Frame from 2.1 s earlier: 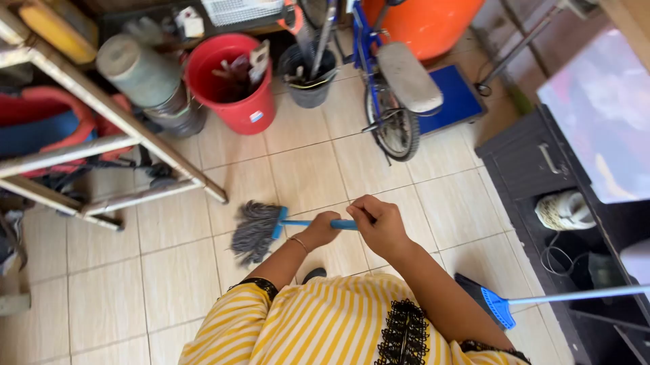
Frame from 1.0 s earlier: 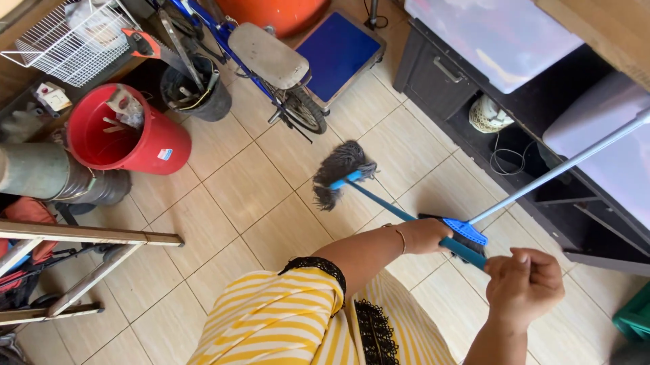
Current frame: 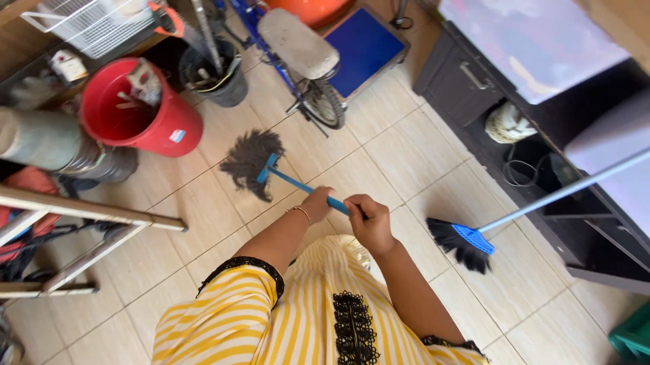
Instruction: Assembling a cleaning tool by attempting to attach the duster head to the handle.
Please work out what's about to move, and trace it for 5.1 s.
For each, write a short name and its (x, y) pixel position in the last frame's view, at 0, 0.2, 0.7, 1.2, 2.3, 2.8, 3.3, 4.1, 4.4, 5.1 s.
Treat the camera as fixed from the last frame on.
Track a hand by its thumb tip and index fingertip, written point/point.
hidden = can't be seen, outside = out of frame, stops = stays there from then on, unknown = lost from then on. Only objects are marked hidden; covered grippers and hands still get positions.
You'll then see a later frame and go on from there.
grey string mop with blue handle: (284, 176) (340, 182) (461, 177) (405, 182) (366, 181) (492, 175) (451, 178) (306, 181) (377, 177) (442, 201)
left hand: (332, 201)/(335, 193) (400, 211)/(392, 206) (497, 220)/(485, 217) (444, 205)/(437, 206) (401, 190)/(396, 191) (481, 204)/(471, 201) (480, 215)/(472, 215) (336, 198)/(341, 197) (411, 187)/(413, 193) (492, 235)/(482, 235)
right hand: (349, 203)/(348, 203) (437, 203)/(435, 204) (565, 199)/(565, 196) (514, 181)/(520, 178) (437, 170)/(436, 169) (486, 189)/(492, 187) (561, 202)/(573, 197) (348, 192)/(345, 189) (437, 177)/(438, 174) (548, 231)/(548, 229)

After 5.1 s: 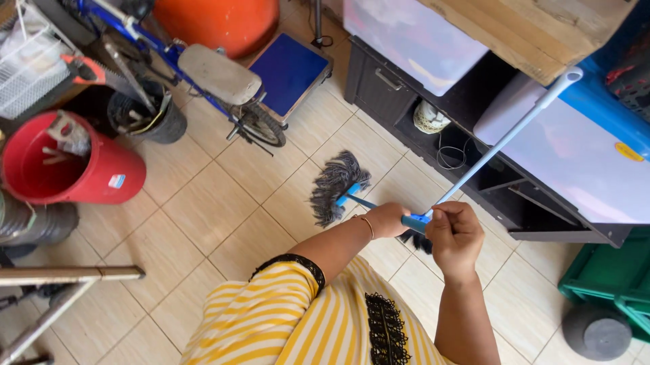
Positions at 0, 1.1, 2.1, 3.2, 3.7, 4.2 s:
grey string mop with blue handle: (359, 201) (134, 254) (262, 217) (119, 286) (182, 251) (278, 215)
left hand: (412, 224)/(406, 225) (207, 249)/(200, 254) (328, 226)/(325, 225) (201, 259)/(190, 270) (269, 232)/(258, 235) (342, 225)/(339, 226)
right hand: (436, 211)/(435, 210) (179, 262)/(174, 260) (325, 213)/(324, 213) (168, 265)/(166, 262) (243, 214)/(242, 216) (338, 212)/(337, 212)

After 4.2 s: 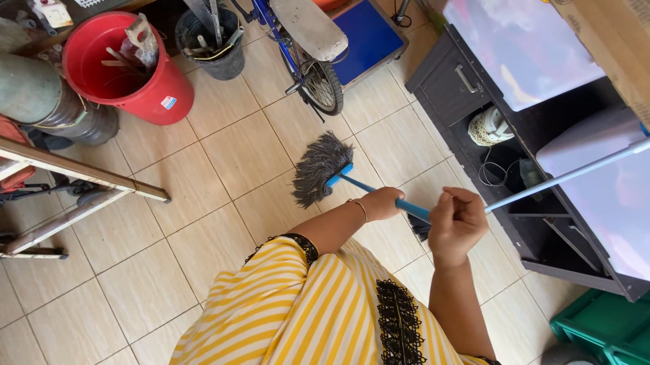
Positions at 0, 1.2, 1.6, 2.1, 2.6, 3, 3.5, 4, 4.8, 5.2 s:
grey string mop with blue handle: (354, 181) (162, 205) (209, 198) (333, 186) (304, 191) (212, 198) (159, 205) (253, 199) (296, 180) (212, 179)
left hand: (402, 208)/(397, 208) (235, 201)/(227, 209) (287, 192)/(280, 190) (376, 199)/(369, 202) (369, 197)/(367, 200) (278, 197)/(276, 200) (239, 206)/(228, 211) (330, 198)/(320, 199) (361, 192)/(359, 195) (276, 189)/(271, 193)
right hand: (444, 194)/(443, 193) (223, 200)/(218, 198) (287, 167)/(285, 164) (386, 187)/(386, 183) (413, 163)/(409, 161) (284, 183)/(281, 181) (230, 207)/(226, 204) (329, 172)/(327, 170) (404, 157)/(402, 157) (286, 175)/(285, 174)

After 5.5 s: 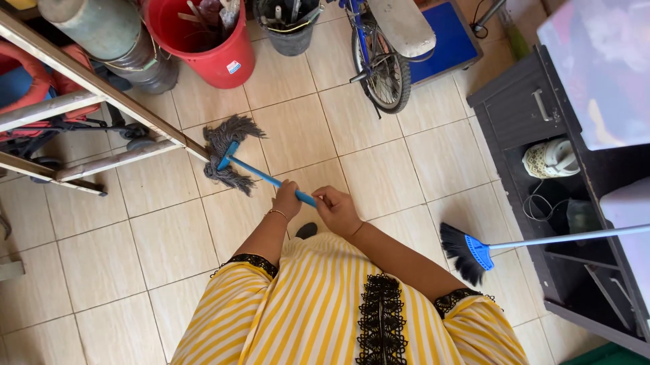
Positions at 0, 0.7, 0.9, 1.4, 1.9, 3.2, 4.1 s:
grey string mop with blue handle: (251, 168) (377, 189) (406, 196) (360, 194) (244, 185) (412, 203) (241, 185)
left hand: (306, 194)/(297, 193) (427, 213)/(417, 212) (445, 224)/(433, 225) (422, 217)/(420, 218) (304, 197)/(295, 199) (465, 234)/(458, 233) (300, 194)/(290, 198)
right hand: (317, 197)/(315, 195) (474, 203)/(477, 202) (481, 216)/(484, 216) (503, 198)/(501, 199) (311, 202)/(309, 200) (538, 229)/(544, 228) (304, 203)/(302, 199)

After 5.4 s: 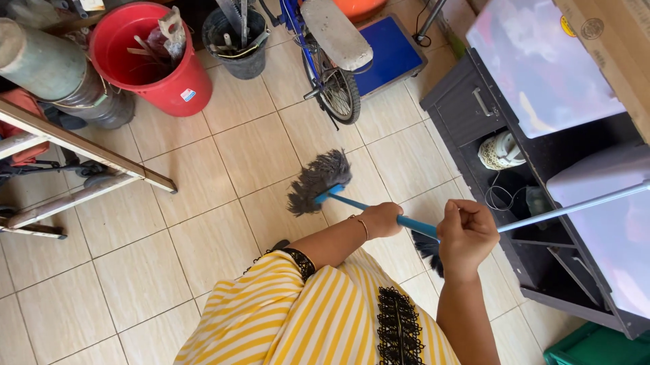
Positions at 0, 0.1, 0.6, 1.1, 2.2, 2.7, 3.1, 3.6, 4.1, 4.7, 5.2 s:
grey string mop with blue handle: (347, 201) (334, 202) (221, 203) (194, 203) (344, 195) (213, 196) (192, 199) (295, 198) (382, 196) (261, 195) (186, 193)
left hand: (401, 225)/(397, 227) (394, 222)/(391, 222) (282, 200)/(279, 205) (263, 203)/(255, 208) (402, 219)/(398, 219) (279, 197)/(272, 202) (261, 207)/(255, 206) (363, 207)/(356, 204) (425, 224)/(423, 224) (317, 205)/(316, 207) (251, 203)/(245, 208)
right hand: (450, 204)/(452, 204) (446, 195)/(447, 197) (292, 181)/(292, 180) (259, 200)/(259, 198) (455, 197)/(458, 195) (289, 183)/(290, 180) (265, 193)/(265, 191) (388, 184)/(392, 179) (477, 202)/(481, 200) (344, 179)/(345, 177) (251, 201)/(248, 198)

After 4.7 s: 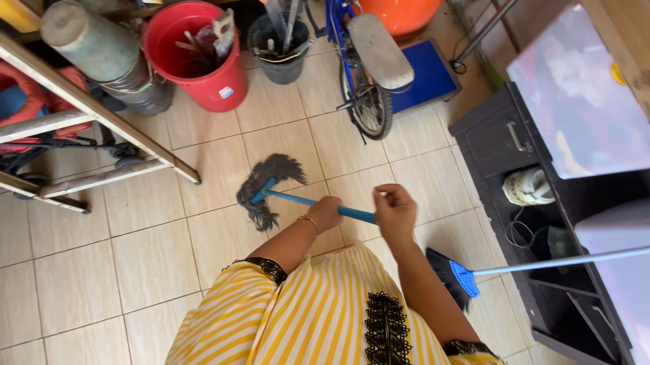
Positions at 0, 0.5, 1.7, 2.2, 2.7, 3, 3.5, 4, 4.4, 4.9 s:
grey string mop with blue handle: (287, 197) (215, 185) (395, 188) (270, 188) (209, 184) (228, 184) (376, 202) (392, 211) (297, 197) (218, 183)
left hand: (340, 213)/(339, 216) (274, 202)/(268, 206) (440, 227)/(437, 226) (331, 200)/(328, 202) (270, 197)/(265, 201) (300, 205)/(292, 207) (424, 235)/(407, 236) (431, 245)/(429, 245) (356, 215)/(353, 216) (278, 202)/(271, 204)
right hand: (375, 193)/(376, 191) (278, 202)/(276, 199) (506, 217)/(508, 216) (367, 173)/(366, 172) (273, 189)/(271, 185) (313, 193)/(312, 190) (437, 225)/(440, 222) (482, 232)/(486, 230) (395, 191)/(397, 189) (281, 198)/(280, 196)

